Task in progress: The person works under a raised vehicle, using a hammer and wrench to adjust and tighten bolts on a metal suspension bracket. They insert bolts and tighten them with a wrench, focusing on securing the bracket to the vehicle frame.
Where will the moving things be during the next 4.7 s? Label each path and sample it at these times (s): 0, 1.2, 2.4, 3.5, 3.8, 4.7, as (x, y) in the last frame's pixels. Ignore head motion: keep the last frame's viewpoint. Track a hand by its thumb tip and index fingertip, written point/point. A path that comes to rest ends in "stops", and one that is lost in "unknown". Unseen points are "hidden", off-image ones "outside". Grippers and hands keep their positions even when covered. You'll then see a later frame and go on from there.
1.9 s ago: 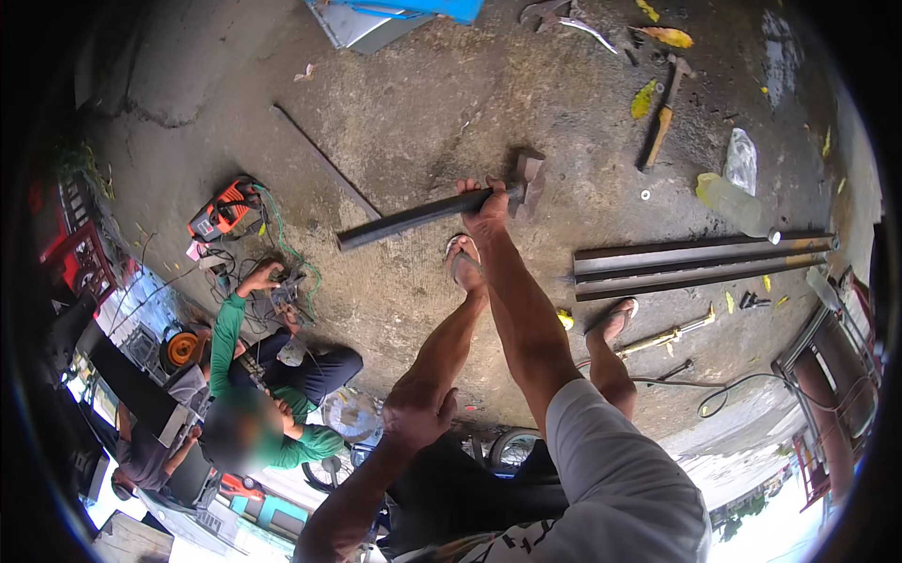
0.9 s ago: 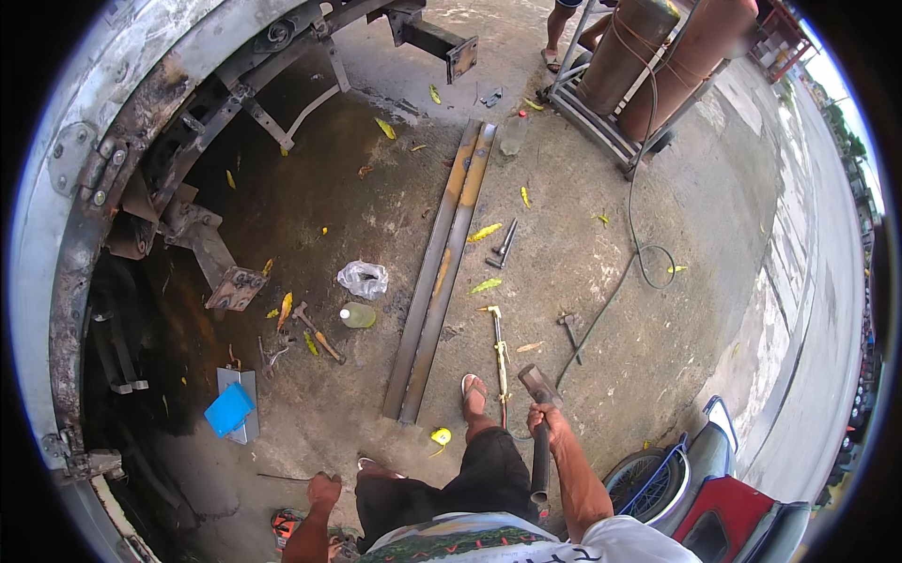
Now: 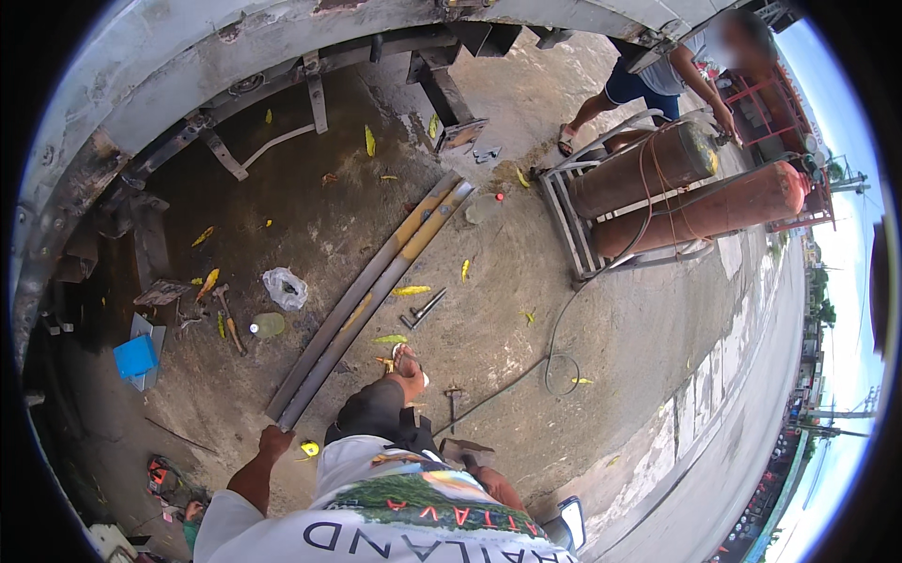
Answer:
sledgehammer with dark pipe handle: (469, 459) (528, 143) (566, 130) (537, 157) (618, 154) (631, 176)
left hand: (293, 433)/(283, 438) (541, 237)/(529, 240) (533, 219)/(519, 211) (540, 221)/(523, 220) (574, 240)/(564, 226) (575, 247)/(565, 232)
right hand: (461, 470)/(463, 474) (514, 134)/(520, 132) (542, 128)/(552, 128) (520, 139)/(525, 141) (601, 146)/(608, 148) (618, 164)/(622, 169)

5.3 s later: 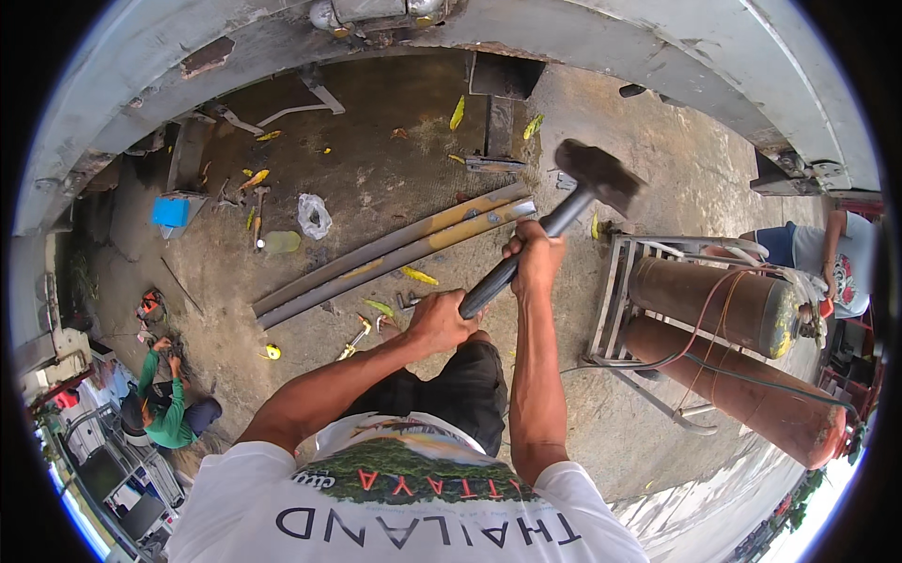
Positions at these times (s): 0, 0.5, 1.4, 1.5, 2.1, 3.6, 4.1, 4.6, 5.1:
sledgehammer with dark pipe handle: (547, 229) (682, 367) (597, 360) (594, 366) (581, 377) (644, 271) (634, 257) (614, 231) (611, 273)
left hand: (489, 314)/(480, 292) (527, 355)/(537, 337) (536, 406)/(517, 397) (539, 411)/(518, 403) (587, 396)/(548, 423) (470, 220)/(443, 207) (445, 230)/(415, 220) (475, 348)/(457, 345) (499, 325)/(490, 310)
right hand: (536, 222)/(542, 228) (646, 331)/(654, 338) (568, 334)/(571, 339) (567, 340)/(569, 345) (545, 322)/(543, 321) (632, 264)/(639, 266) (633, 239)/(636, 242) (611, 212)/(620, 214) (605, 266)/(610, 268)

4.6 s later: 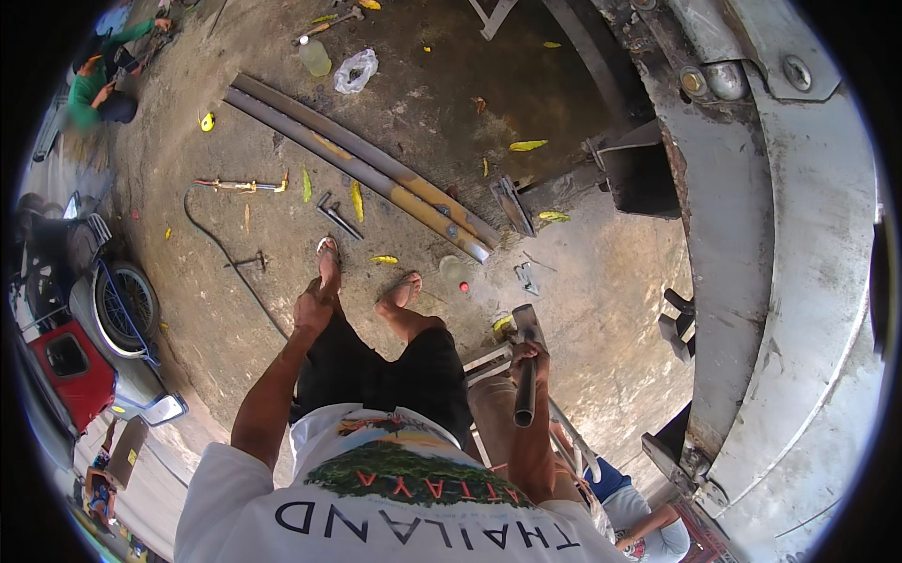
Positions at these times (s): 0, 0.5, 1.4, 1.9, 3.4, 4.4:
sledgehammer with dark pipe handle: (527, 359) (479, 368) (456, 305) hidden (449, 308) (449, 308)
left hand: (329, 298)/(320, 279) (363, 303)/(369, 286) (487, 167)/(495, 187) (499, 170)/(517, 179) (488, 160)/(492, 171) (504, 171)/(505, 182)
right hand: (529, 338)/(533, 347) (477, 360)/(478, 366) (435, 330)/(433, 332) (441, 330)/(440, 336) (655, 165)/(665, 163) (664, 174)/(667, 175)

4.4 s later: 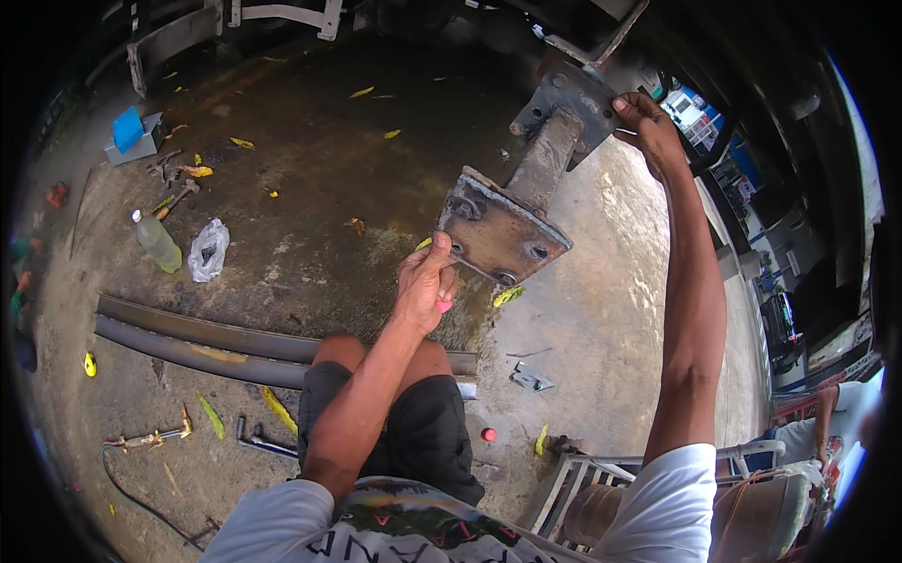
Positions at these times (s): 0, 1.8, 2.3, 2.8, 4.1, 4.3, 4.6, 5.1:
clear plastic bottle with red cap: (472, 425) (472, 425) (472, 425) (472, 425) (477, 424) (498, 414) (511, 418) (502, 411)
left hand: (439, 234)/(448, 257) (300, 481)/(304, 486) (297, 489)/(293, 497) (269, 438)/(273, 448) (311, 425)/(286, 442) (310, 425)/(289, 443) (303, 407)/(289, 423) (255, 338)/(256, 350)

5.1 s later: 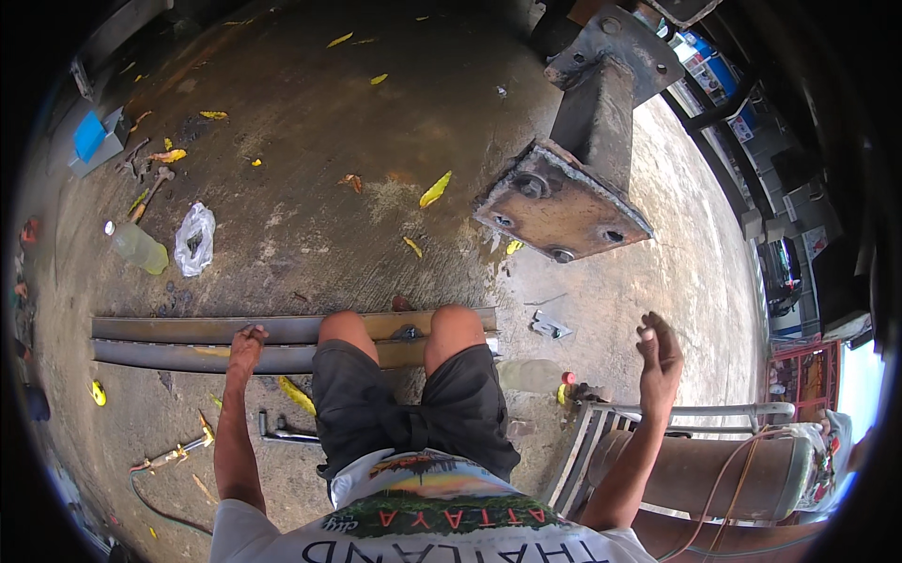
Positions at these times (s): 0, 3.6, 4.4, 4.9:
clear plastic bag of bolts: (194, 238) (251, 290) stops
black bolt with washer and nut: hidden hidden (535, 61) (557, 60)
left hand: (260, 325)/(264, 336) (235, 283)/(230, 283) (538, 82)/(526, 61) (566, 82)/(557, 61)
right hand: (644, 332)/(648, 317) (657, 42)/(675, 19) (624, 49)/(651, 31) (623, 50)/(646, 30)

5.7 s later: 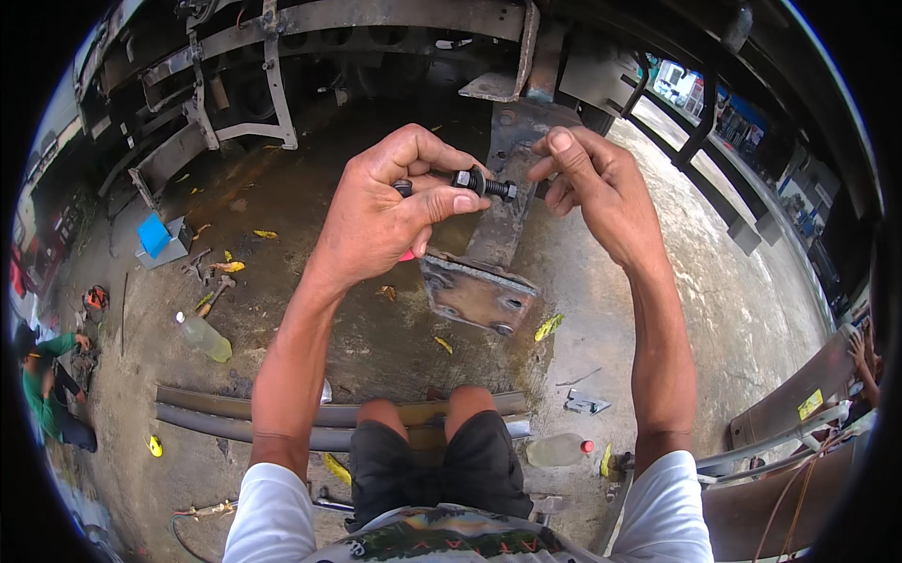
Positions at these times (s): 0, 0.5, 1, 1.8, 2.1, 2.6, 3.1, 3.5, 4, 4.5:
black bolt with washer and nut: (483, 183) (520, 306) (536, 293) (440, 453) (421, 478) (408, 449) (313, 398) (310, 379) (300, 374) hidden
left hand: (471, 194)/(463, 168) (514, 330)/(495, 286) (532, 317)/(520, 273) (427, 494)/(412, 480) (414, 494)/(396, 488) (390, 442)/(398, 463) (313, 400)/(311, 395) (308, 380)/(309, 378) (301, 380)/(296, 373) (440, 472)/(431, 470)
right hand: (547, 139)/(544, 149) (575, 280)/(536, 289) (579, 283)/(542, 314) (430, 465)/(431, 480) (413, 455)/(421, 483) (416, 431)/(426, 465) (504, 455)/(521, 475) (517, 487)/(534, 507) (515, 484)/(529, 501) (452, 460)/(454, 476)

